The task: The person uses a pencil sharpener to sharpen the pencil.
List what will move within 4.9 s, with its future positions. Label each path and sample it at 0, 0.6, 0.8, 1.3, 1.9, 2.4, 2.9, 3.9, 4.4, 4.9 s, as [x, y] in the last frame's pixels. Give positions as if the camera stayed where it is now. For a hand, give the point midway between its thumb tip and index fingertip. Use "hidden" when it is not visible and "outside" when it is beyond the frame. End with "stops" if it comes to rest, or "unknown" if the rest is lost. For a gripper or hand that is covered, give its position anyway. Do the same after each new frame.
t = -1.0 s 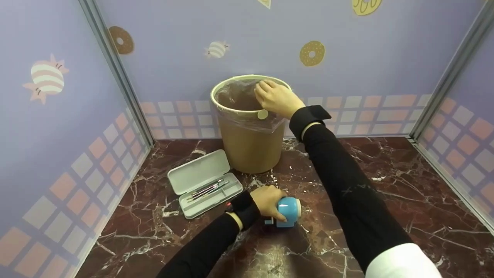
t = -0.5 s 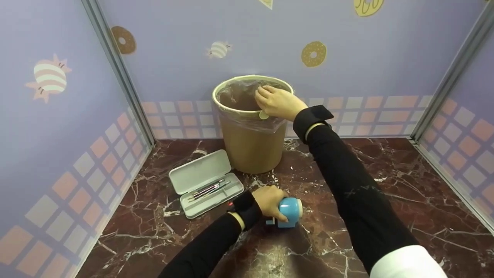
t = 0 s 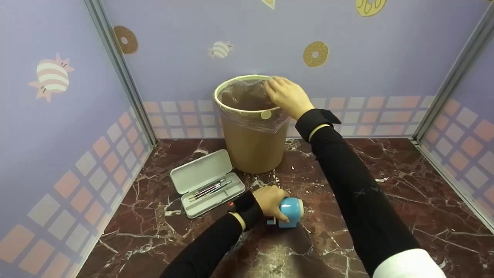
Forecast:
clear blue shavings drawer: [267, 89] [278, 90] [280, 91] [285, 112] [312, 185] [315, 217] [310, 219] [306, 218] hidden hidden
right hand: [269, 85] [279, 88] [280, 90] [288, 111] [316, 182] [319, 213] [311, 214] [304, 211] [294, 214] [290, 214]

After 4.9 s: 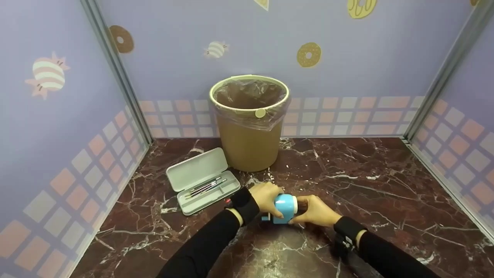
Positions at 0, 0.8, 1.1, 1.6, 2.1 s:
blue hand-crank pencil sharpener: [284, 208] [284, 208] [283, 206] [328, 182] [358, 177]
left hand: [278, 205] [279, 205] [279, 201] [256, 181] [250, 176]
right hand: [284, 210] [283, 209] [284, 208] [327, 188] [355, 182]

